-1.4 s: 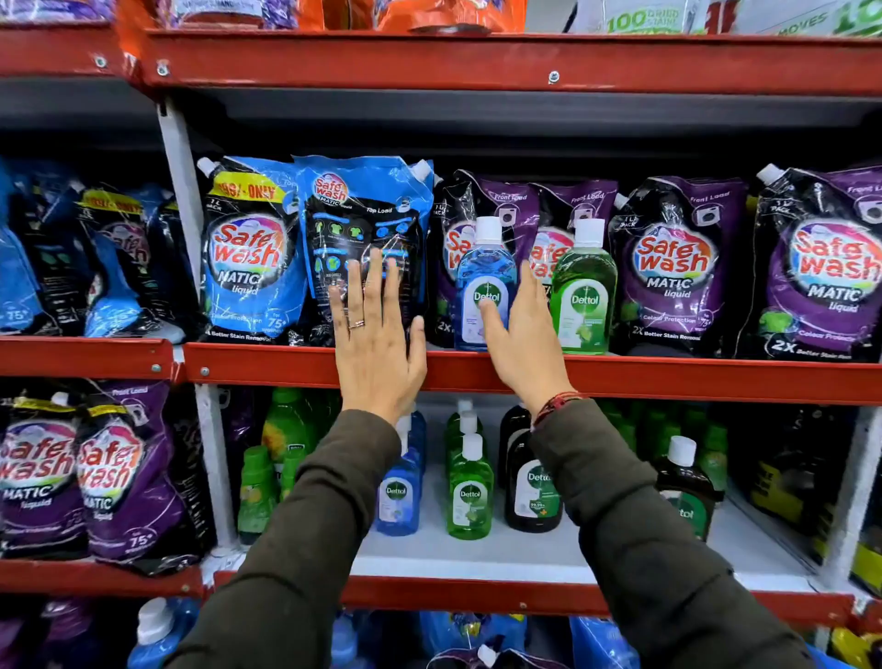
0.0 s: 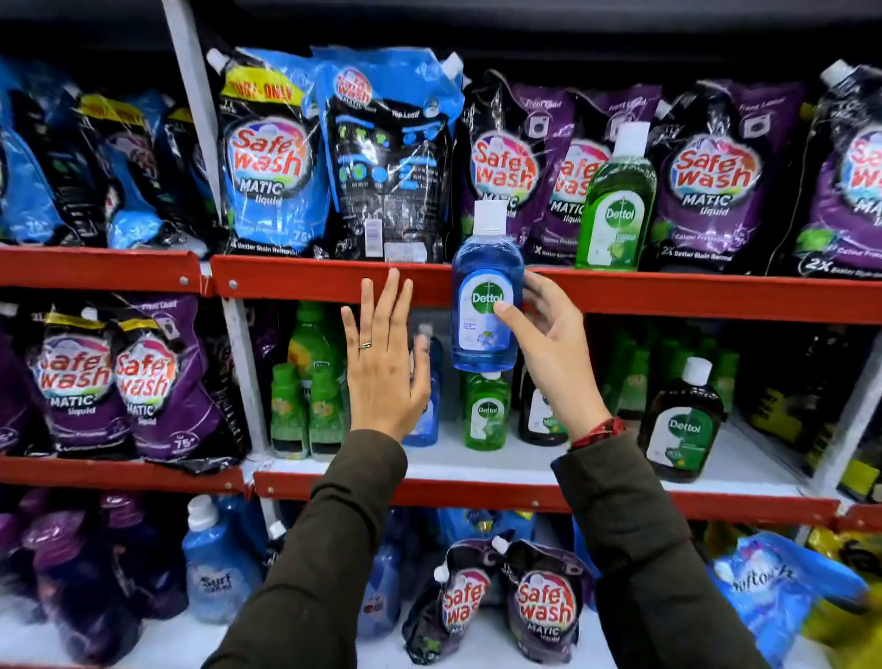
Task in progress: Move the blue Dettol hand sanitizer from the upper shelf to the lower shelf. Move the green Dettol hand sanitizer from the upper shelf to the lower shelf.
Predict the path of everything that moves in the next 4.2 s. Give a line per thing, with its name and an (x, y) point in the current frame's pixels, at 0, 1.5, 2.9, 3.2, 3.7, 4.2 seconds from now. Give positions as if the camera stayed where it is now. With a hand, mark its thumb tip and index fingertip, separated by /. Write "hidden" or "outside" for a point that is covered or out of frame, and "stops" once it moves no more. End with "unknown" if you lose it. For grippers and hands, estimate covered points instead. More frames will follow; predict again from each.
blue Dettol bottle: (487, 294) (413, 419) stops
green Dettol bottle: (617, 207) (617, 207) (616, 211) (613, 191) (591, 242) (530, 383)
left hand: (414, 335)/(398, 281) (382, 464)/(376, 429) (515, 293)/(505, 247) (515, 294)/(503, 257) (498, 322)/(488, 265) (471, 411)/(462, 366)
right hand: (501, 304)/(510, 273) (436, 436)/(449, 413) (626, 222)/(617, 210) (625, 205)/(621, 190) (603, 256)/(611, 235) (542, 397)/(546, 370)

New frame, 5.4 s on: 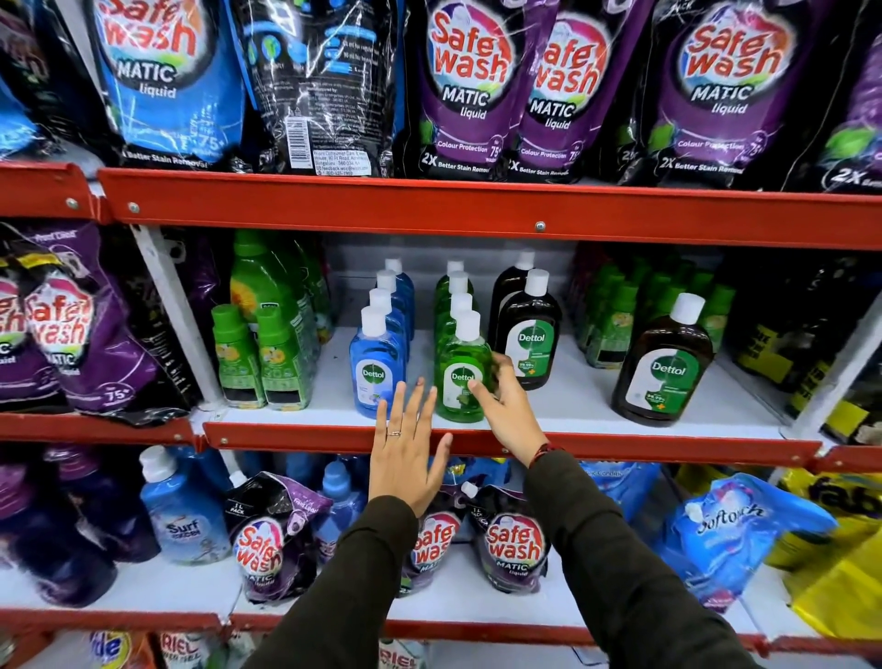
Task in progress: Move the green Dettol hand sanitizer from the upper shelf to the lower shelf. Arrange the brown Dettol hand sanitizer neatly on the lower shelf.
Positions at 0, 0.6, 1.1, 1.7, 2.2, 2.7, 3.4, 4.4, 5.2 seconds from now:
brown Dettol bottle: (664, 366) (664, 366) (671, 369) (594, 350) (544, 367) stops
left hand: (443, 433)/(427, 388) (446, 434)/(426, 391) (449, 434)/(427, 392) (450, 434)/(428, 389) (447, 434)/(424, 388) (493, 426)/(472, 378) (557, 379)/(503, 355) (466, 379)/(442, 353) (444, 367)/(433, 346)
right hand: (473, 383)/(483, 359) (560, 358)/(586, 333) (644, 379)/(689, 369) (581, 368)/(602, 341) (539, 385)/(555, 357) (543, 384)/(566, 349) (581, 376)/(582, 355) (524, 374)/(513, 350) (485, 374)/(485, 358)

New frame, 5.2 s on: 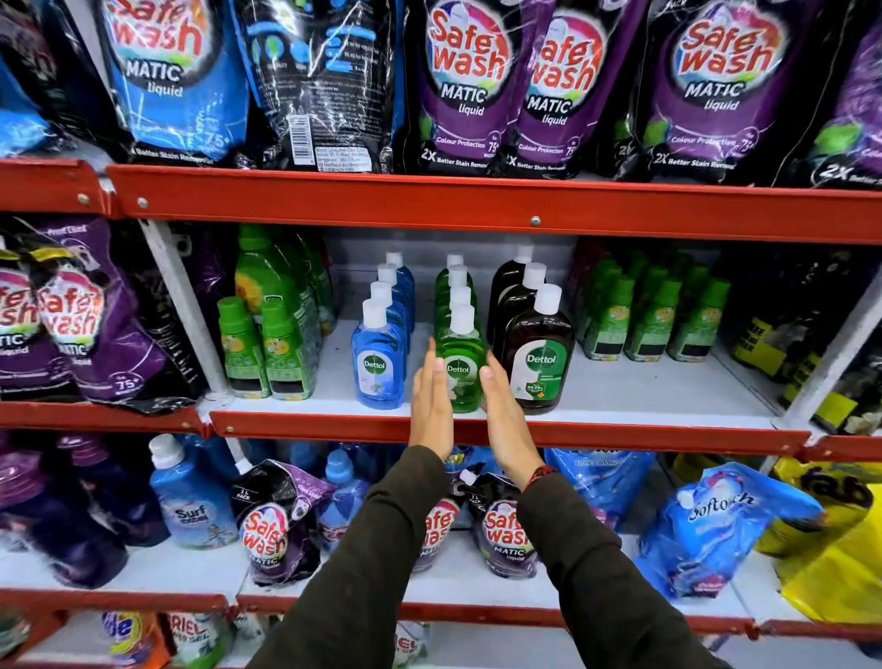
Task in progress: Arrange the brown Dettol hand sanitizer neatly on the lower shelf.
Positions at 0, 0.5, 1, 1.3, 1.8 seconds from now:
left hand: (441, 356)/(432, 338) (449, 365)/(431, 344) (343, 338)/(339, 333) (341, 342)/(363, 345) (344, 350)/(351, 343)
right hand: (480, 363)/(481, 349) (472, 374)/(486, 352) (401, 358)/(412, 346) (381, 354)/(391, 349) (375, 364)/(398, 349)

